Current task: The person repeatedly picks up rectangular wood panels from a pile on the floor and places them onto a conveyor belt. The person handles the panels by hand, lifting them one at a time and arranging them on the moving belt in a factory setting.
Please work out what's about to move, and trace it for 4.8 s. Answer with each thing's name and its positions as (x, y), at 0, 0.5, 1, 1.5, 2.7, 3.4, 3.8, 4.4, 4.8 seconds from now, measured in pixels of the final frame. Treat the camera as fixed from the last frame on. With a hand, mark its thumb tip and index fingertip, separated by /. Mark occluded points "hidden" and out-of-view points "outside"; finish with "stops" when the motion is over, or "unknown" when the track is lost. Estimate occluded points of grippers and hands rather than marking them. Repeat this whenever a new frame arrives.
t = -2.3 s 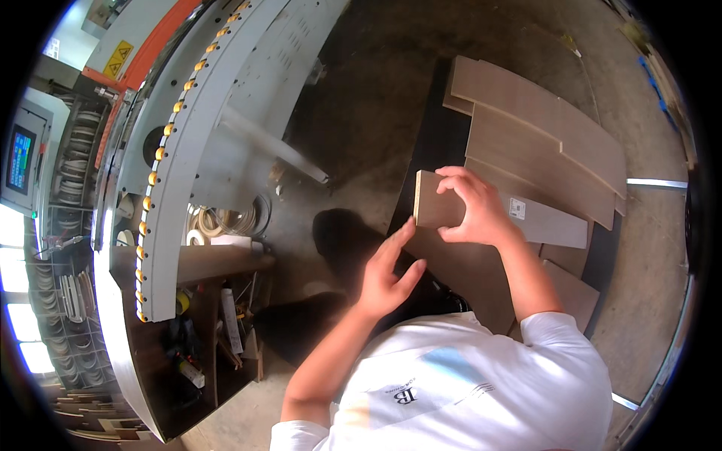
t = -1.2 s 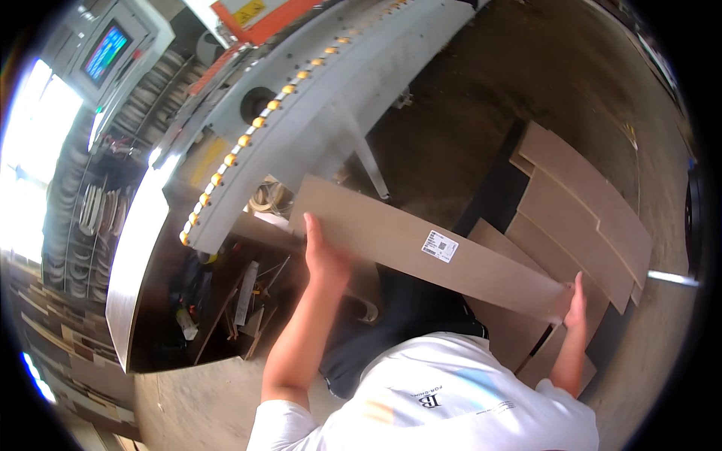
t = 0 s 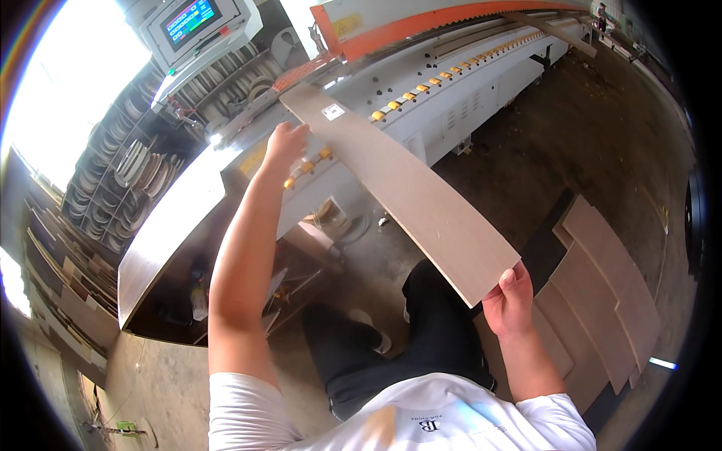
long narrow wood panel with label: (404, 186) (408, 176) (443, 155) (469, 123) (561, 34) stops
medium narrow wood panel: (596, 242) (596, 242) (596, 242) (596, 242) (601, 245) (577, 273) (565, 283) (552, 275) (522, 287)
left hand: (307, 129)/(302, 128) (322, 109)/(324, 109) (349, 93)/(350, 92) (377, 75)/(377, 77) (352, 143)/(350, 111) (356, 142)/(353, 111) (360, 145)/(354, 113) (449, 224)/(455, 184) (499, 239)/(498, 185)
right hand: (510, 274)/(493, 240) (521, 252)/(508, 210) (557, 206)/(534, 179) (576, 166)/(554, 151) (580, 298)/(608, 275) (577, 320)/(592, 321) (589, 319)/(574, 326) (586, 335)/(579, 328) (577, 338)/(568, 326)

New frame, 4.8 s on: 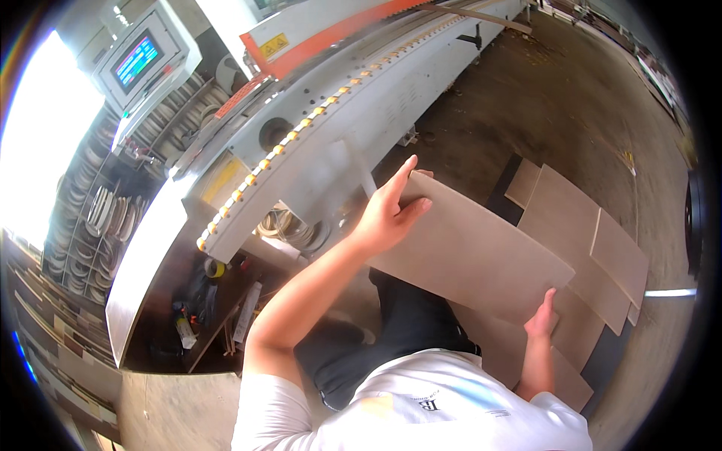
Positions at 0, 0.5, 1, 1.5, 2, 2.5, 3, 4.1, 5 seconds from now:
medium narrow wood panel: (474, 250) (402, 253) (319, 166) (274, 150) (252, 152) (260, 131) (306, 97) (447, 22) (447, 22)
left hand: (427, 206)/(416, 158) (307, 249)/(292, 208) (316, 338)/(316, 333) (332, 338)/(331, 332) stops
right hand: (553, 290)/(541, 281) (509, 275)/(491, 264) (406, 182)/(387, 183) (313, 151)/(312, 152) (267, 202)/(265, 176) (267, 168)/(260, 160) (312, 124)/(306, 117) (555, 256)/(575, 246) (560, 277)/(585, 264)

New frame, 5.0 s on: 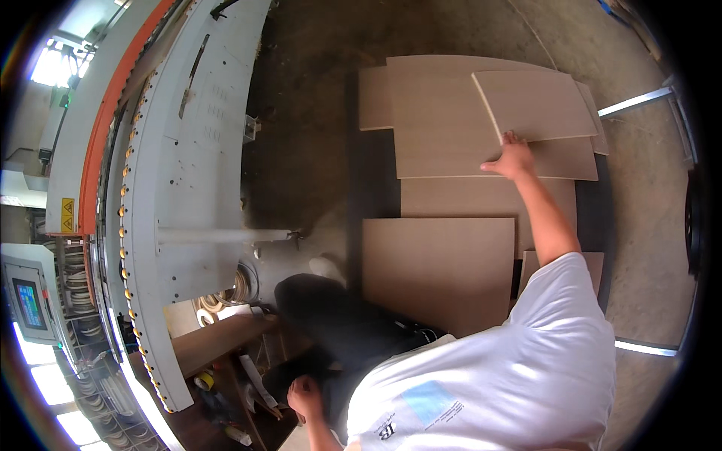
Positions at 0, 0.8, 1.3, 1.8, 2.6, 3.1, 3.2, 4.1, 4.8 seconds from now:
small rectangular wood panel: (536, 106) (473, 129) (469, 145) (423, 162) (145, 343) (122, 343) (123, 342) (119, 311) (118, 217)
right hand: (486, 168)/(508, 133) (523, 162)/(542, 158) (520, 192)/(515, 196) (487, 211)/(475, 200) (204, 325)/(200, 310) (163, 344)/(173, 329) (174, 358)/(171, 341) (150, 343)/(143, 337) (146, 267)/(129, 251)

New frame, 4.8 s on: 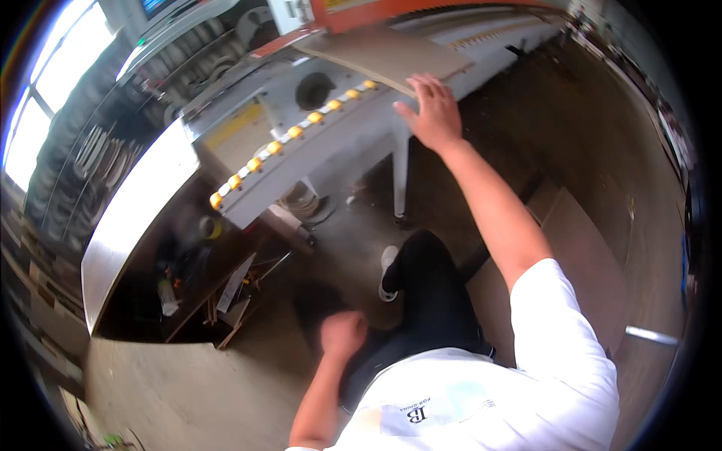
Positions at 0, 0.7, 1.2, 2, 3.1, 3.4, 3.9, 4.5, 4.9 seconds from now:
small rectangular wood panel: (384, 56) (431, 40) (431, 40) hidden hidden hidden hidden hidden hidden
large wide wood panel: (587, 265) (587, 265) (587, 265) (590, 267) (551, 264) (541, 259) (515, 261) (484, 223) (426, 185)
left hand: (362, 321)/(362, 319) (355, 319)/(354, 318) (351, 323)/(349, 320) (355, 324)/(354, 320) (492, 287)/(492, 282) (474, 286)/(478, 279) (473, 279)/(476, 277) (423, 288)/(426, 264) (306, 227)/(317, 205)
right hand: (399, 107)/(409, 84) (517, 259)/(513, 259) (540, 260)/(522, 258) (534, 260)/(525, 261) (446, 247)/(429, 249) (490, 266)/(474, 264) (577, 333)/(577, 345) (564, 338)/(551, 334) (562, 293)/(553, 289)

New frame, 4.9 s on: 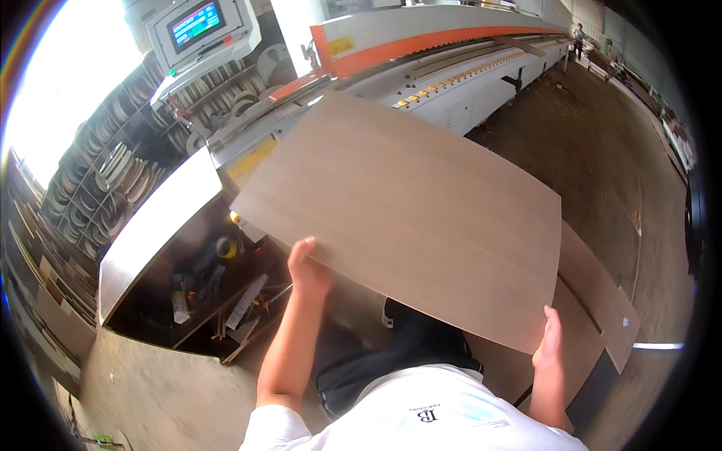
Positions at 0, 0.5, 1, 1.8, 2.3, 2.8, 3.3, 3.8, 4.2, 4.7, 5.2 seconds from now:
large wide wood panel: (412, 209) (370, 210) (349, 206) (409, 167) (570, 104) stops
wide rectangular wood panel: (561, 398) (561, 398) (561, 398) (561, 398) (561, 398) (561, 398) (541, 427) (549, 410) (548, 411) (533, 417) (538, 414)
left hand: (308, 240)/(319, 224) (316, 284)/(300, 255) (307, 311)/(281, 281) (388, 241)/(356, 215) (437, 315)/(442, 306) (437, 316)/(440, 311) (437, 317)/(440, 313) (435, 317)/(438, 313) (439, 314)/(442, 311) (436, 316)/(440, 312) (433, 317)/(436, 313)
right hand: (550, 307)/(543, 306) (464, 328)/(447, 335) (402, 324)/(391, 325) (464, 252)/(454, 255) (492, 359)/(496, 355) (532, 403)/(549, 408) (534, 392)/(553, 397) (560, 359)/(575, 364) (550, 375)/(557, 376) outside outside

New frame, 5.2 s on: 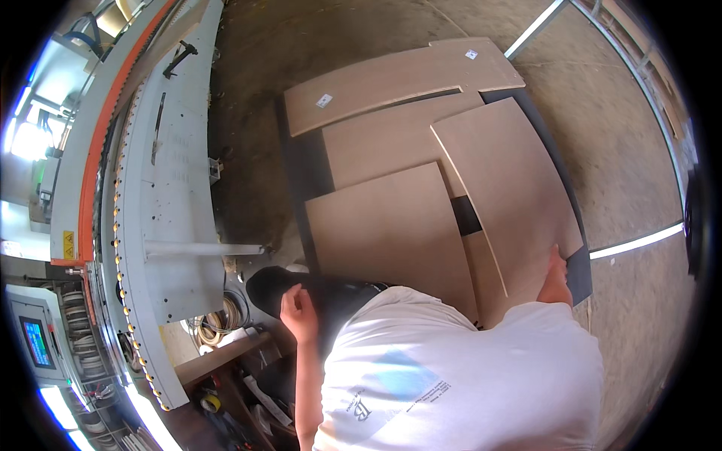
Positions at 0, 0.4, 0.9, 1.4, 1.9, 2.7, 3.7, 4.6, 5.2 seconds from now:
wide rectangular wood panel: (510, 189) (512, 182) (502, 180) (413, 178) (205, 240) (158, 350) (145, 285) (131, 207) (131, 207)
left hand: (303, 292)/(300, 287) (305, 290)/(303, 286) (324, 272)/(322, 264) (382, 281)/(391, 256) (282, 364)/(259, 322) (204, 412)/(189, 399) (157, 355)/(149, 360) (291, 285)/(284, 278) (295, 282)/(290, 272)
right hand: (556, 245)/(564, 262) (569, 239)/(567, 241) (551, 245)/(547, 240) (508, 239)/(494, 228) (353, 216)/(327, 216) (189, 321)/(187, 322) (173, 298)/(179, 305) (342, 173)/(347, 155) (324, 141)/(328, 115)

